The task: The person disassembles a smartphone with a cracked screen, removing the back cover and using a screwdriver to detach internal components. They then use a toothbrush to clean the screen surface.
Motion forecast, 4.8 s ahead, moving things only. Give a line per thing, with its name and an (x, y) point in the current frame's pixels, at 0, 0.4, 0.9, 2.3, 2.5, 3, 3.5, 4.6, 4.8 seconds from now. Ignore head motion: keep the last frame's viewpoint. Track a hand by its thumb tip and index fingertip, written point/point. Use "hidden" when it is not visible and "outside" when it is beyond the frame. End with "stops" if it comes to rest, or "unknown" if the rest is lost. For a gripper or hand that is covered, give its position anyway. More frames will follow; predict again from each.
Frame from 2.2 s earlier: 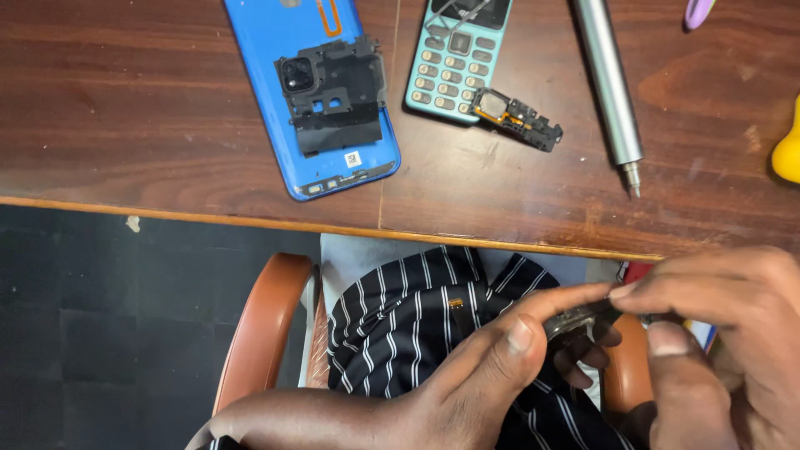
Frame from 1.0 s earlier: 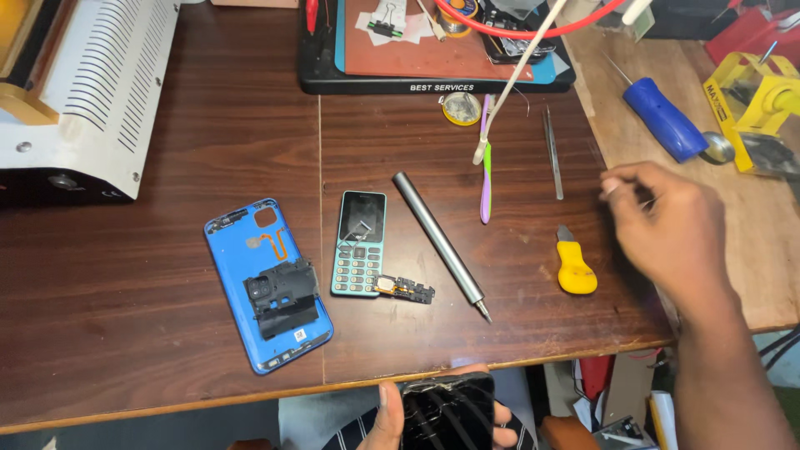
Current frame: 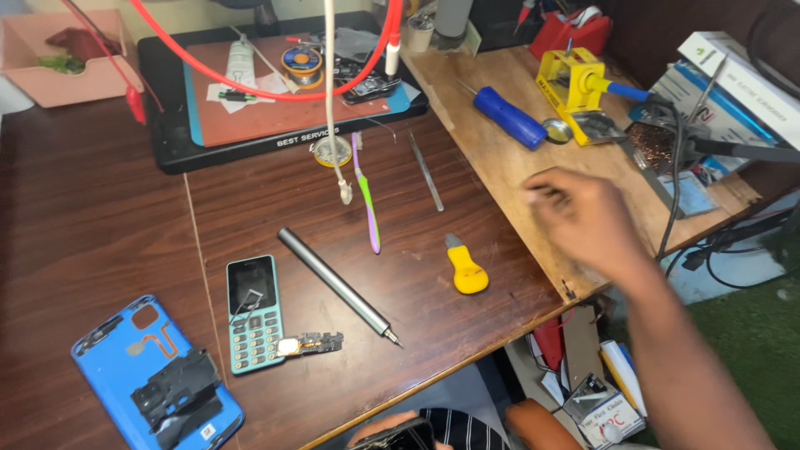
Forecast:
black smartphone with cracked screen: (400, 441) (397, 439) (400, 439) hidden hidden hidden hidden outside outside
right hand: (543, 196)/(537, 182) (718, 108)/(712, 93) (691, 137)/(673, 110) (697, 47)/(710, 37) (762, 33)/(781, 23) (704, 36)/(757, 16) (646, 70)/(649, 64) (478, 405)/(473, 391) (468, 409)/(466, 391)

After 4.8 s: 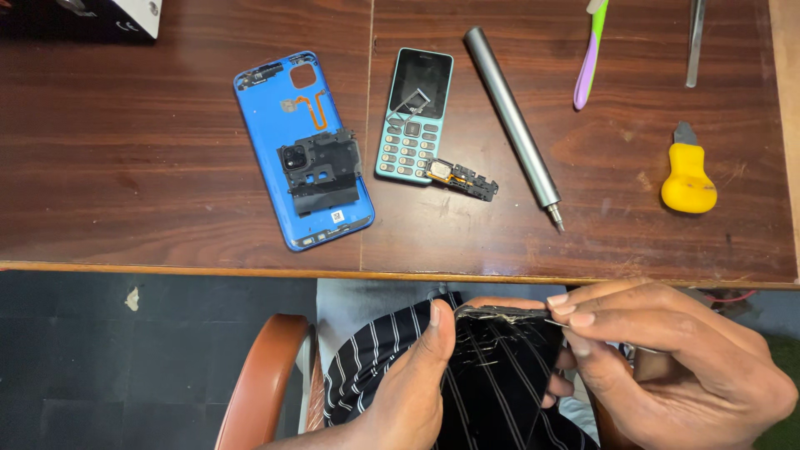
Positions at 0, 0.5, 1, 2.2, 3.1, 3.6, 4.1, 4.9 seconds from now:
black smartphone with cracked screen: (502, 370) (506, 373) (513, 381) (517, 385) (511, 385) (528, 377) (521, 374) (516, 377)
thin metal blade: (600, 335) (602, 336) hidden hidden (546, 290) (537, 291) (554, 302) (549, 296)
left hand: (437, 298)/(540, 308) (441, 303)/(545, 313) (448, 317)/(553, 334) (462, 330)/(559, 336) (544, 411)/(503, 341) (561, 398)/(511, 341) (562, 392)/(504, 344) (563, 406)/(507, 339)
right hand: (576, 325)/(588, 309) (572, 332)/(585, 311) (573, 356)/(580, 329) (592, 358)/(576, 331) (543, 334)/(530, 321) (540, 336)/(526, 331) (563, 338)/(547, 324) (551, 339)/(532, 333)

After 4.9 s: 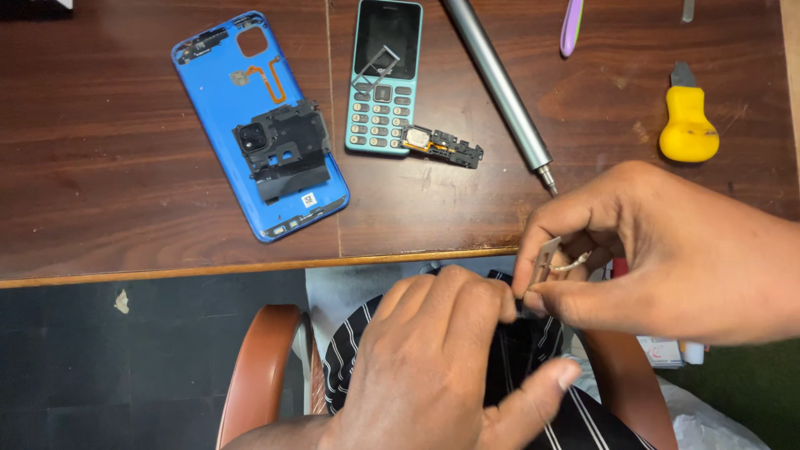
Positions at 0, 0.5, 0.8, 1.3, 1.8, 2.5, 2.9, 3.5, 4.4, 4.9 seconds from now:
black smartphone with cracked screen: (515, 350) (504, 364) (480, 372) (427, 371) (413, 379) (421, 391) (427, 401) (426, 400) stops
thin metal blade: (544, 262) (561, 308) (541, 319) (517, 369) (496, 399) (503, 419) (521, 442) outside (460, 367) (485, 391)
left hand: (565, 375)/(503, 312) (498, 337)/(478, 318) (468, 321)/(456, 317) (449, 312)/(415, 325) (439, 315)/(392, 343) (443, 313)/(395, 347) (447, 317)/(399, 343) (441, 304)/(391, 329) (418, 315)/(398, 339) (420, 307)/(395, 337)
right hand: (549, 307)/(528, 302) (553, 336)/(540, 323) (532, 345)/(522, 323) (482, 356)/(491, 333) (459, 390)/(471, 362) (475, 398)/(486, 397) (483, 408)/(500, 422) (470, 439)/(488, 436) (472, 375)/(481, 360) (470, 392)/(477, 381)

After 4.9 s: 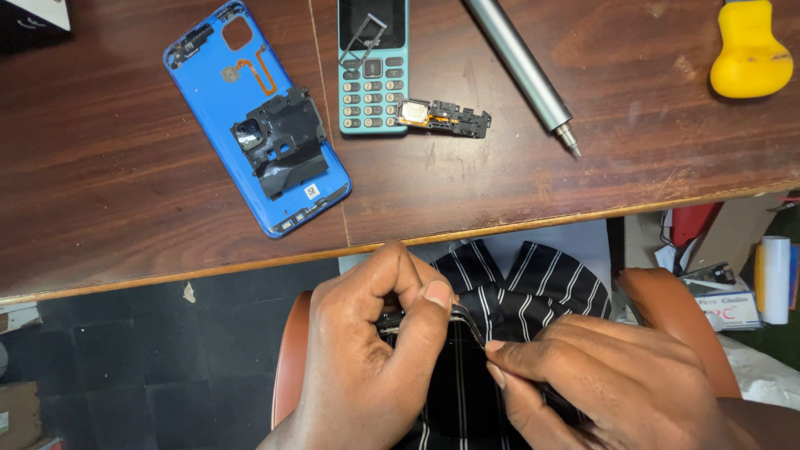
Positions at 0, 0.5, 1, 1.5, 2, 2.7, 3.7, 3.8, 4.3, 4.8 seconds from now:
black smartphone with cracked screen: (450, 378) (453, 379) (454, 380) (457, 386) (415, 383) (395, 406) (434, 399) stops
thin metal blade: (519, 369) (547, 391) (553, 405) (560, 420) hidden hidden hidden hidden hidden hidden
left hand: (444, 288)/(420, 320) (479, 297)/(418, 325) (479, 303)/(419, 326) (482, 306)/(425, 324) (414, 305)/(362, 333) (386, 332)/(334, 364) (438, 318)/(384, 343) (441, 317)/(388, 341) (435, 308)/(383, 329) (434, 305)/(386, 326)
right hand: (504, 371)/(510, 359) (513, 386)/(512, 363) (515, 398)/(515, 376) (522, 401)/(522, 386) (471, 433)/(489, 415) (459, 431)/(479, 428) (496, 448)/(489, 403) (498, 442)/(492, 402) (504, 448)/(497, 413) outside/(498, 418)

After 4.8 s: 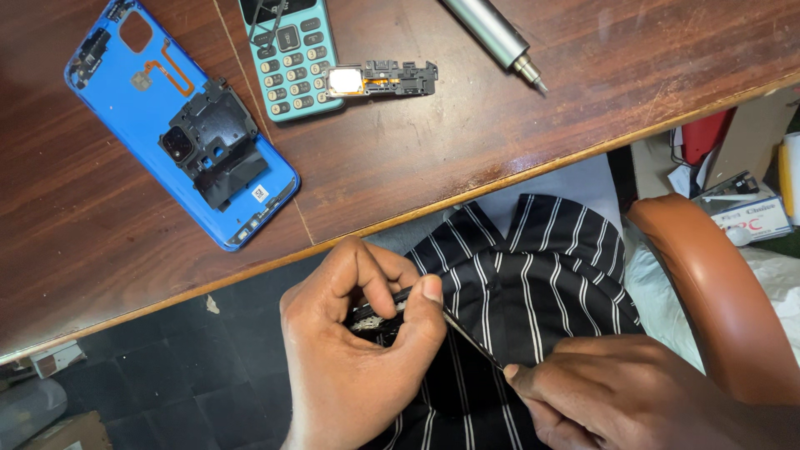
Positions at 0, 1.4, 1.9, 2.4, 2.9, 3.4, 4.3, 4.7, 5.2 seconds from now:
black smartphone with cracked screen: (448, 378) (442, 372) (430, 370) (438, 360) (473, 380) (512, 358) (544, 327) (544, 293) (538, 293)
thin metal blade: hidden (470, 302) (484, 294) (479, 293) hidden hidden (680, 246) (613, 247) hidden
left hand: (430, 282)/(382, 314) (424, 291)/(373, 333) (401, 297)/(379, 335) (384, 280)/(401, 330) (330, 272)/(433, 263) (400, 336)/(547, 288) (443, 351)/(581, 254) (481, 372)/(559, 217) (480, 366)/(551, 217)
right hand: (541, 415)/(520, 379) (482, 345)/(459, 316) (466, 333)/(432, 292) (476, 325)/(426, 294) (537, 347)/(505, 320) (575, 337)/(557, 305) (628, 274)/(599, 238) (584, 305)/(571, 280) (660, 261)/(665, 236)

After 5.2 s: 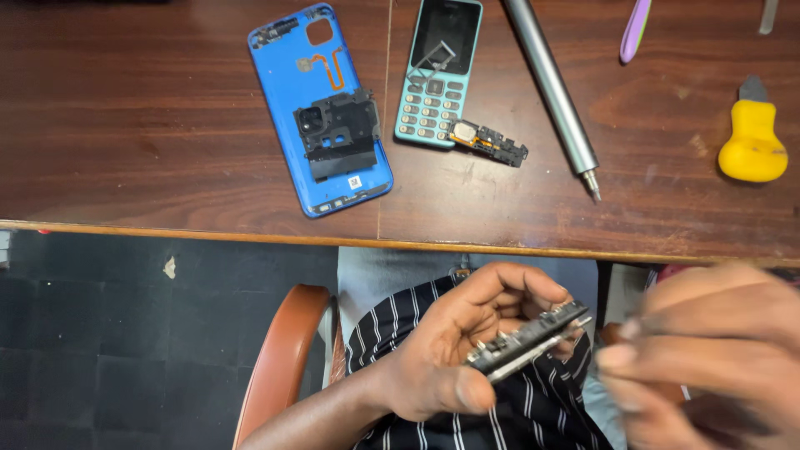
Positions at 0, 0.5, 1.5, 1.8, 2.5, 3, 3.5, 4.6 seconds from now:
black smartphone with cracked screen: (531, 354) (496, 287) (420, 183) (414, 195) (407, 232) (404, 234) (361, 218) (354, 264)
thin metal blade: hidden hidden (450, 276) (431, 278) (458, 277) (461, 274) (492, 299) (513, 307)
left hand: (476, 390)/(553, 300) (422, 289)/(536, 207) (422, 297)/(377, 82) (409, 311)/(355, 101) (372, 180)/(373, 171) (362, 173)/(384, 169) (215, 232)/(312, 159) (147, 240)/(317, 181)
right hand: (626, 373)/(638, 351) (744, 292)/(730, 276) (463, 281)/(485, 257) (454, 292)/(473, 288) (458, 281)/(477, 291) (454, 285)/(483, 302) (490, 297)/(501, 295) (482, 307)/(490, 301)

